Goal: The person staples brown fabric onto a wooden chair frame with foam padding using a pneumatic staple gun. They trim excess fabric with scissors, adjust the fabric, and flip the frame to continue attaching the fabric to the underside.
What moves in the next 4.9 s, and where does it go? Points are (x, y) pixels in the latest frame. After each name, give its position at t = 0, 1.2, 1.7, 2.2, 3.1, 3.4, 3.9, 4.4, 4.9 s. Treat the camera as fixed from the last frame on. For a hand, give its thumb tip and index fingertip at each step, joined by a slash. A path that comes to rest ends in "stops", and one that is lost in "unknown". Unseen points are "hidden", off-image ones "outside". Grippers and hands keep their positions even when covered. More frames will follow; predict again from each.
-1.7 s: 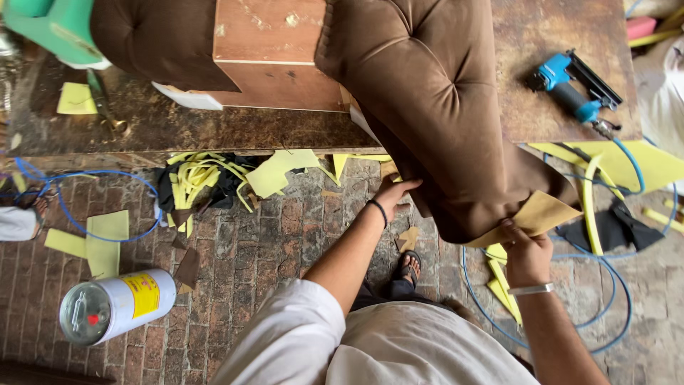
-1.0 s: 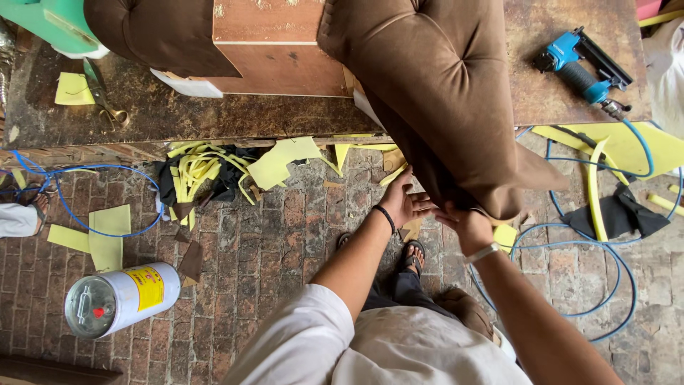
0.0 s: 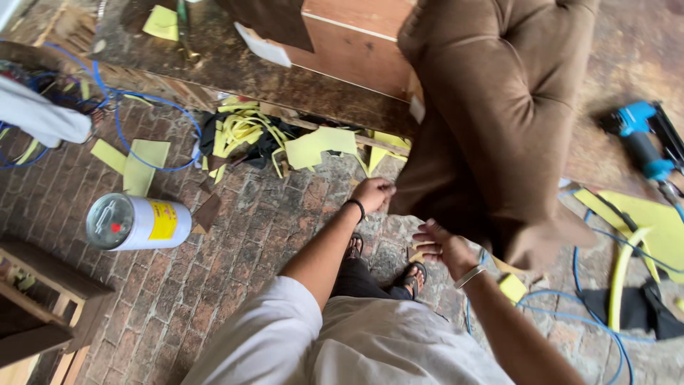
large metal scissors: (186, 34) (166, 49) (174, 79) (332, 211) (432, 251) (451, 250) (465, 230) (452, 198) (436, 177)
left hand: (396, 188)/(394, 193) (217, 77)/(204, 76) (264, 145)/(268, 144) (385, 243)/(386, 248) (453, 229)/(451, 226) (455, 229)/(454, 227) (454, 232)/(451, 229) (440, 236)/(437, 230) (429, 239)/(426, 229)
right hand: (430, 224)/(420, 231) (262, 114)/(264, 117) (259, 162)/(258, 153) (360, 257)/(360, 261) (417, 280)/(418, 288) (444, 288)/(443, 299) (475, 272)/(478, 284) (459, 233)/(472, 246) (444, 213)/(458, 231)

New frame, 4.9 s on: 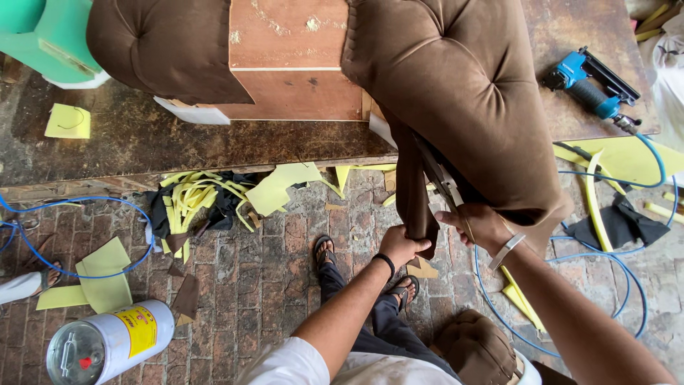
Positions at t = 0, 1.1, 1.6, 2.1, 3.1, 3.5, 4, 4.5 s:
wooden chair frame with brown tufted fabric: (347, 66) (347, 66) (347, 66) (347, 66) (347, 66) (344, 70) (329, 43) (357, 1)
large metal scissors: (444, 189) (434, 165) (394, 174) (227, 163) (100, 112) stops
brown fabric scrap with tan backing: hidden (398, 201) (368, 228) (267, 235) (267, 235) (267, 235) (267, 235) hidden
left hand: (429, 247)/(422, 237) (403, 261)/(396, 251) (341, 252)/(331, 241) (276, 171)/(281, 176) (283, 170)/(282, 168) (387, 203)/(390, 198) (487, 243)/(456, 189) (548, 87)/(522, 19)
right hand: (439, 216)/(458, 230) (428, 191)/(447, 205) (406, 205)/(419, 215) (276, 195)/(281, 196) (397, 135)/(408, 124) (488, 218)/(556, 173) (485, 198)/(502, 179) outside

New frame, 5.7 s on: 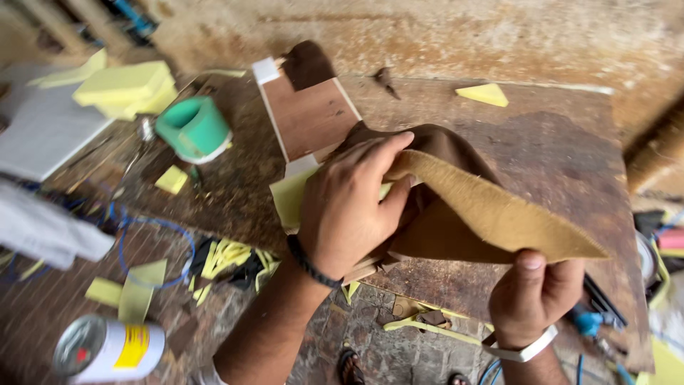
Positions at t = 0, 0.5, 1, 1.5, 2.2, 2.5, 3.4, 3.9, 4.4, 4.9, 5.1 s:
wooden chair frame with brown tufted fabric: (358, 160) (403, 162) (361, 171) (363, 166) (389, 153) (385, 155) (395, 163) (380, 159) (388, 154) (401, 155) (402, 158)
blue pneumatic staple gun: (594, 315) (594, 315) (594, 315) (594, 315) (594, 315) (594, 315) (594, 315) (594, 315) (594, 315) (577, 282) (566, 279)
left hand: (399, 179)/(400, 145) (414, 192)/(442, 174) (431, 197)/(408, 178) (449, 219)/(435, 173) (457, 234)/(432, 179) (460, 200)/(439, 184) (460, 257)/(409, 192) (441, 183)/(406, 154) (422, 181)/(402, 151) (420, 182)/(399, 154) (420, 185)/(399, 155)
right hand: (533, 261)/(530, 253) (546, 235)/(585, 198) (470, 234)/(472, 206) (475, 268)/(478, 237) (456, 275)/(456, 265) (413, 259)/(419, 249) (410, 234)/(407, 212) (408, 239)/(404, 223) (493, 158)/(454, 101) (512, 279)/(537, 256) (529, 284)/(566, 270)

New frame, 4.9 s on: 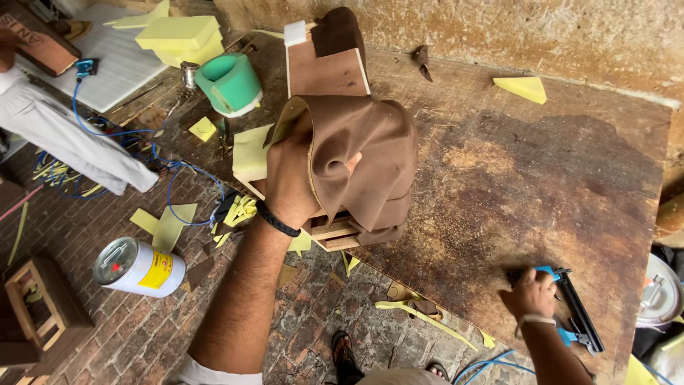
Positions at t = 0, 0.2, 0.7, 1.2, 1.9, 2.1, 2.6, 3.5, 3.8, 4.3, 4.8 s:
wooden chair frame with brown tufted fabric: (331, 123) (334, 127) (325, 134) (324, 138) (330, 140) (325, 143) (333, 136) (338, 140) stops
blue pneumatic staple gun: (558, 303) (556, 300) (443, 245) (407, 241) (439, 266) (442, 274) (501, 282) (562, 307) (598, 337) (584, 330) (522, 264)
left hand: (356, 155)/(337, 123) (358, 158)/(339, 124) (354, 161)/(333, 129) (365, 165)/(348, 136) (374, 177)/(366, 166) (371, 163)/(357, 149) (366, 160)/(348, 146) (465, 299)/(475, 240) (507, 383)/(509, 306) (498, 313)/(491, 328) (493, 230)/(472, 197)
right hand: (492, 286)/(528, 269) (516, 297)/(562, 291) (428, 263)/(435, 263) (392, 238)/(401, 232) (422, 273)/(431, 266) (425, 281)/(432, 272) (512, 278)/(480, 249) (511, 305)/(489, 264) (563, 327)/(551, 325) (536, 325)/(515, 314) (486, 263)/(479, 253)

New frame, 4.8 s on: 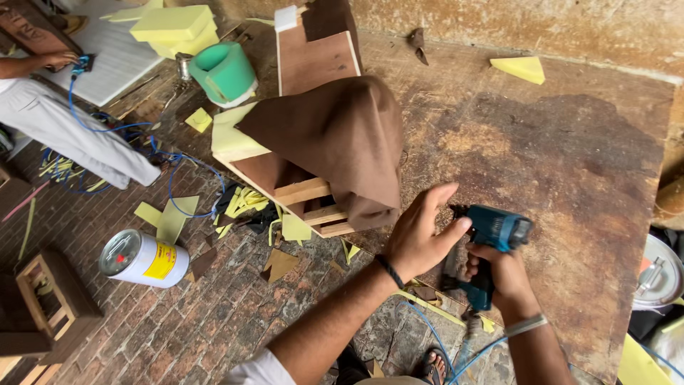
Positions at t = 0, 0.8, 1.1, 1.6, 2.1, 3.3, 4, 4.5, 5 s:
wooden chair frame with brown tufted fabric: (317, 123) (321, 116) (316, 111) (321, 118) (323, 113) (299, 113) (313, 113) (329, 111) (334, 111)
blue pneumatic staple gun: (486, 246) (464, 181) (464, 181) (464, 181) (487, 250) (433, 253) stops
left hand: (467, 213)/(450, 181) (353, 136)/(341, 132) (364, 136)/(354, 129) (365, 140)/(357, 132) (360, 138)/(355, 131) (356, 139)/(352, 134) (354, 140)/(346, 132) (357, 135)/(354, 135) (357, 146)/(356, 148)
right hand: (472, 247)/(467, 237) (462, 174)/(470, 160) (404, 117)/(408, 74) (399, 187)/(423, 130) (470, 269)/(491, 240) (327, 153)/(366, 85) (332, 91)/(309, 92) (462, 62)/(440, 67) (443, 162)/(462, 145)

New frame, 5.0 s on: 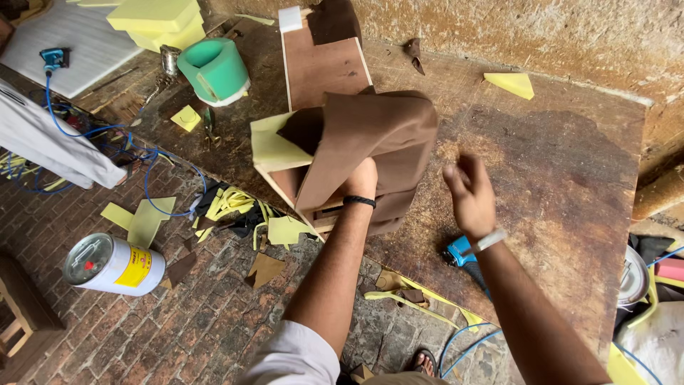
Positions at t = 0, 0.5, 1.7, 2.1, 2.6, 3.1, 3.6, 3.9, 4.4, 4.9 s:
wooden chair frame with brown tufted fabric: (337, 118) (330, 118) (316, 120) (324, 120) (326, 130) (332, 126) (329, 122) (337, 127) (338, 120) (323, 117)
blue pneumatic staple gun: (470, 262) (473, 258) (359, 226) (388, 243) (404, 254) (417, 237) (393, 232) (419, 257) (386, 230) (361, 234)
left hand: (358, 153)/(356, 155) (367, 144)/(368, 152) (375, 145)/(371, 140) (373, 150)/(369, 144) (360, 145)/(354, 136) (365, 150)/(360, 140) (313, 223)/(315, 219) (365, 213)/(352, 195) (353, 183)/(357, 178) (305, 157)/(316, 141)
right hand: (450, 173)/(463, 157) (475, 290)/(484, 264) (413, 237)/(419, 192) (417, 254)/(419, 207) (425, 268)/(417, 219) (411, 252)/(413, 239) (391, 248)/(396, 240) (405, 272)/(412, 256) (369, 247)/(374, 240) (354, 252)/(361, 247)

